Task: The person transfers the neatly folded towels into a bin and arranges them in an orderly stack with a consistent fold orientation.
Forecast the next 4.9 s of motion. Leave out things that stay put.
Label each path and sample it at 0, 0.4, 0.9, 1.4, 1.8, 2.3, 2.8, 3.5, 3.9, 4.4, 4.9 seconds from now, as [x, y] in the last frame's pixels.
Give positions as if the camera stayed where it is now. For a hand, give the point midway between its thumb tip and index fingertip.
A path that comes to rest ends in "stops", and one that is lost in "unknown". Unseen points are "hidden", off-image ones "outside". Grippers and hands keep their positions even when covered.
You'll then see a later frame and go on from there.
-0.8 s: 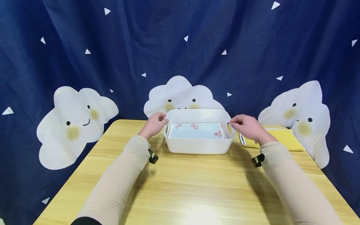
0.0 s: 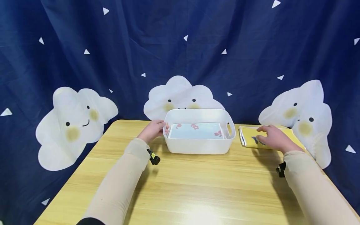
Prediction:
yellow folded towel with blue lettering: [271, 137] [270, 137] [270, 138] [270, 140] [270, 141] [269, 154] [263, 164] [247, 170] [231, 171] [217, 172] [203, 172]
right hand: [256, 134] [260, 135] [255, 136] [254, 139] [253, 141] [252, 156] [246, 165] [230, 173] [217, 175] [203, 175] [188, 175]

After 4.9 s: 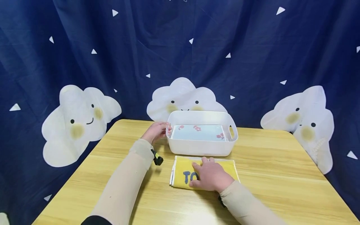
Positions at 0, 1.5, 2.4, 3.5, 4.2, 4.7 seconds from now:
left hand: [168, 125] [171, 156] [172, 173] [172, 173] [167, 165] unknown
right hand: [190, 176] [228, 166] [233, 176] [235, 174] [237, 167] unknown

